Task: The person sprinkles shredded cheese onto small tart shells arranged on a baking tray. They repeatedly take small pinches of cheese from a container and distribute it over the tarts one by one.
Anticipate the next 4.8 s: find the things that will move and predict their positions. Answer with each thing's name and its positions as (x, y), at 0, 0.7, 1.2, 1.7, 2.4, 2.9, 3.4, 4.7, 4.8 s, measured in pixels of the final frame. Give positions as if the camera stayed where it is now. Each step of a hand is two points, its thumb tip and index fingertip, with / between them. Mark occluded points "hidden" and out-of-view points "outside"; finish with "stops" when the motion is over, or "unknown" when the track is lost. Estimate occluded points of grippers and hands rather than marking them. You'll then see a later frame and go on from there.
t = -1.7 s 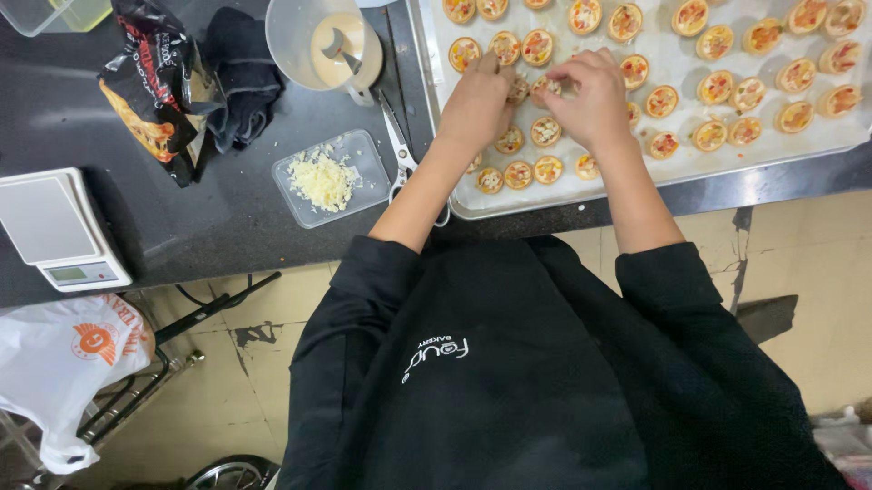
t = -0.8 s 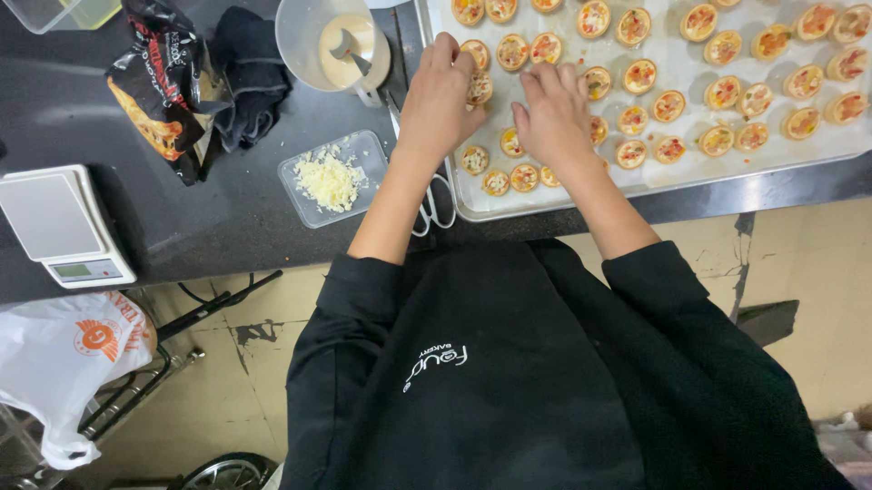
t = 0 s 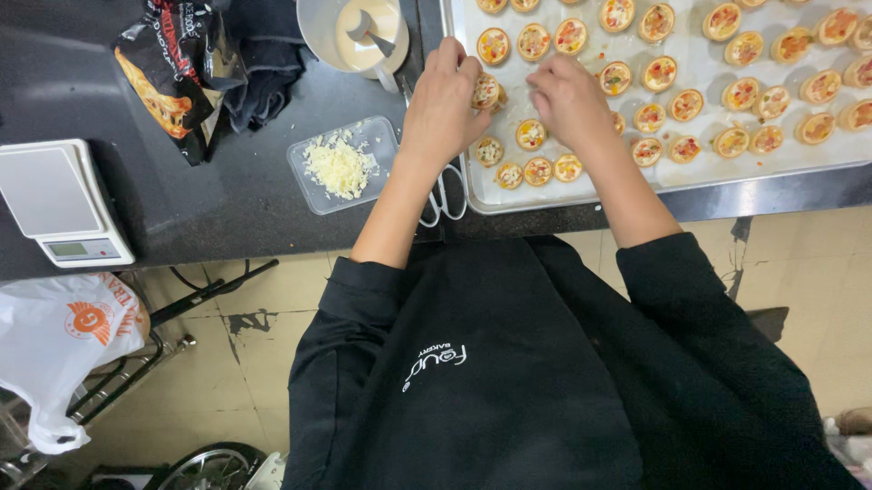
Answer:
small cheese-topped tart: (482, 93) (551, 95) (586, 83) (597, 91) hidden hidden hidden (627, 93) (627, 93)
left hand: (480, 112)/(474, 76) (549, 113)/(548, 80) (587, 100)/(588, 68) (606, 108)/(604, 79) (693, 78)/(694, 64) (672, 76)/(678, 67) (647, 71)/(649, 69) (636, 89)/(642, 82) (596, 103)/(600, 95)
right hand: (534, 95)/(529, 81) (597, 109)/(597, 92) (639, 89)/(638, 69) (637, 93)/(632, 91) (731, 69)/(731, 64) (692, 66)/(691, 60) (663, 71)/(665, 67) (681, 81)/(679, 72) (671, 83)/(670, 75)

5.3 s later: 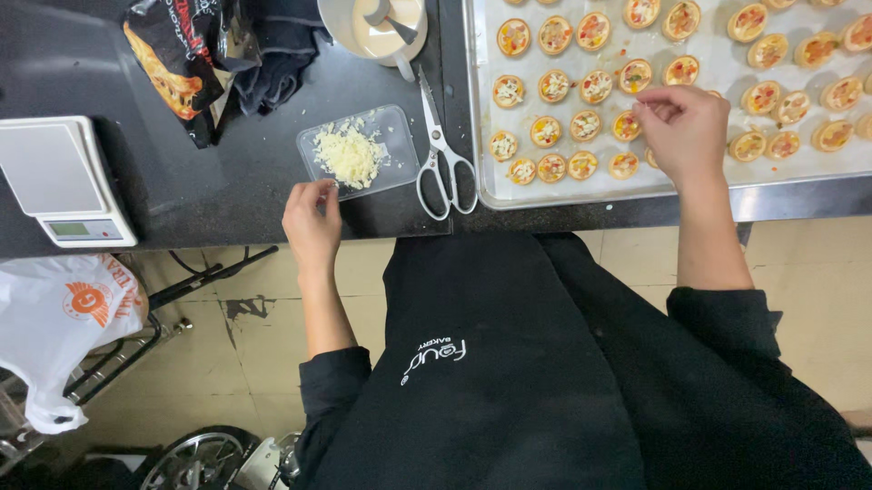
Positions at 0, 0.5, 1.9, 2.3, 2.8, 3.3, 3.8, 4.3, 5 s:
small handful of shredded cheese: hidden hidden (394, 159) (435, 171) (520, 172) (600, 171) (599, 159) (598, 158) (623, 153)
left hand: (331, 188)/(328, 183) (368, 191)/(363, 178) (379, 165)/(383, 153) (424, 141)/(454, 139) (511, 143)/(548, 140) (594, 145)/(621, 152) (600, 132)/(629, 138) (596, 128)/(627, 137) (599, 125)/(638, 121)
right hand: (635, 110)/(637, 105) (588, 179)/(604, 152) (408, 158)/(408, 150) (443, 181)/(436, 167) (528, 176)/(528, 165) (620, 175)/(620, 164) (661, 156)/(665, 148) (671, 152)/(680, 149) (618, 167)/(648, 131)

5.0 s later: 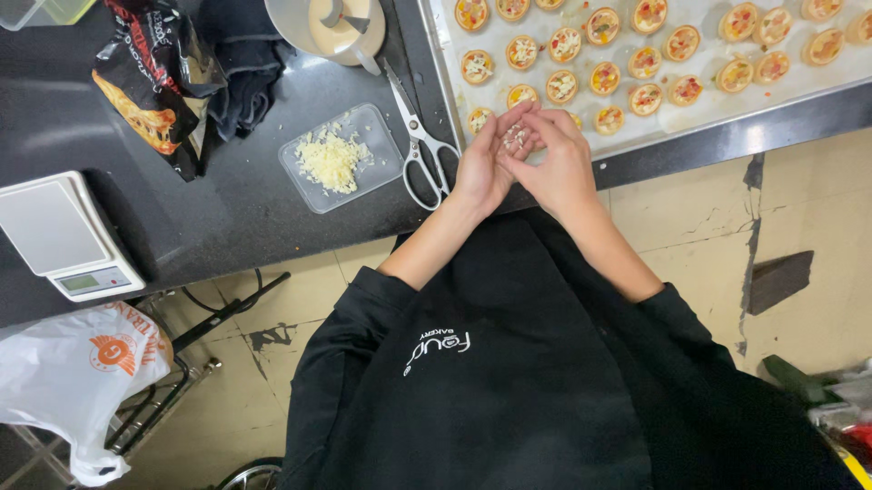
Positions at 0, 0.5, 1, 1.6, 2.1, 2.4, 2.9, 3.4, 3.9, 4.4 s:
small handful of shredded cheese: hidden hidden hidden hidden hidden hidden hidden (303, 170) (321, 164) (363, 174)
left hand: (490, 113)/(529, 103) (493, 122)/(530, 108) (491, 113)/(534, 104) (433, 101)/(470, 84) (355, 131)/(387, 107) (303, 156)/(318, 135) (321, 192)/(297, 164) (306, 187)/(297, 172) (288, 163)/(311, 149) (357, 146)/(376, 140)
right hand: (505, 155)/(523, 115) (507, 143)/(513, 129) (521, 143)/(523, 135) (528, 133)/(530, 127) (532, 133)/(530, 128) (532, 135)/(533, 127) (372, 167)/(371, 153) (321, 176)/(310, 166) (310, 171)/(303, 162) (360, 190)/(342, 166)

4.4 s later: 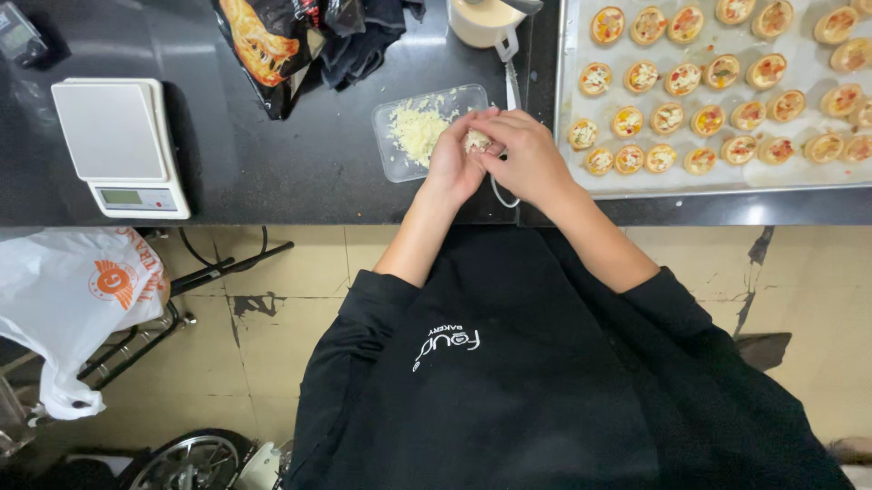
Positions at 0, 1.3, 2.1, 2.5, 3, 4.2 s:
small handful of shredded cheese: (477, 140) (606, 157) (599, 150) (599, 150) (595, 150) (717, 158)
left hand: (468, 112)/(490, 110) (608, 129)/(633, 139) (601, 124)/(627, 132) (600, 122)/(626, 130) (597, 122)/(622, 129) (714, 133)/(749, 145)
right hand: (483, 153)/(475, 123) (674, 156)/(679, 150) (677, 153)/(677, 146) (679, 151)/(682, 145) (712, 152)/(717, 145) (746, 161)/(757, 151)

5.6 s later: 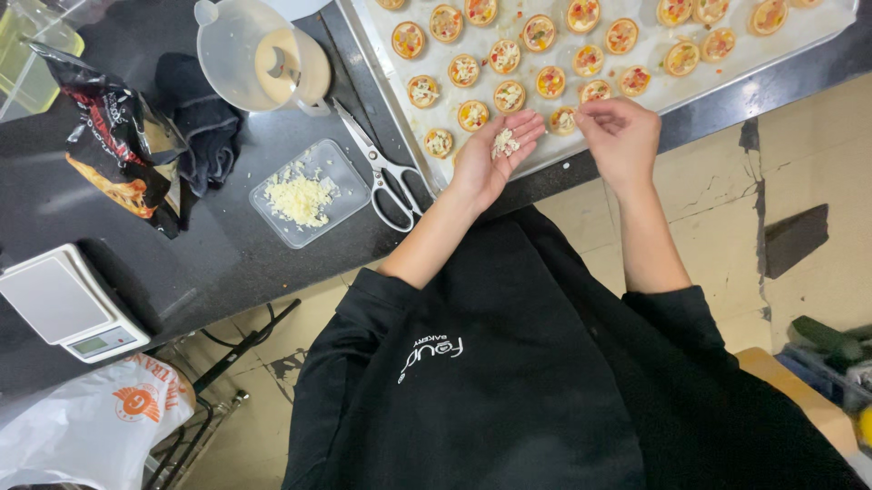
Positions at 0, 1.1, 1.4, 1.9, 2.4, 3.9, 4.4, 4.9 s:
small handful of shredded cheese: (504, 143) (518, 132) (513, 133) (502, 131) (498, 130) (519, 111) (554, 72) (551, 81)
left hand: (499, 114)/(531, 113) (511, 102)/(543, 104) (506, 104)/(535, 104) (497, 102)/(527, 101) (492, 101)/(522, 101) (502, 84)/(533, 69) (492, 68)/(521, 53) (488, 70)/(517, 57)
right hand: (573, 114)/(577, 106) (577, 116)/(580, 110) (572, 117)/(577, 110) (576, 110)/(579, 104) (565, 105)/(566, 98) (509, 113)/(513, 97) (553, 77)/(555, 67) (547, 86)/(552, 73)

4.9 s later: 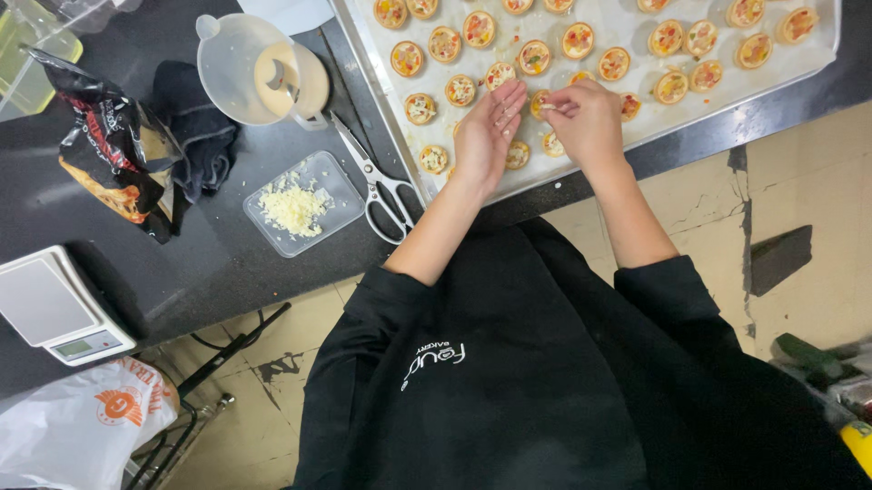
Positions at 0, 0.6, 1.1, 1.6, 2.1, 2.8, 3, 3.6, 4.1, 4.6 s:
left hand: (488, 93)/(516, 81) (432, 103)/(463, 86) (391, 128)/(421, 107) (370, 140)/(398, 118) (285, 200)/(307, 173) (289, 223)/(271, 211) (296, 221)/(279, 207) (258, 224)/(256, 219) (227, 232)/(235, 228) (239, 229)/(249, 216)
right hand: (543, 111)/(549, 99) (555, 100)/(558, 90) (525, 97)/(527, 89) (538, 90)/(541, 90) (522, 102)/(524, 100) (558, 94)/(564, 93) (553, 104)/(560, 106) (502, 115)/(498, 113) (280, 244)/(250, 210) (275, 221)/(265, 214)

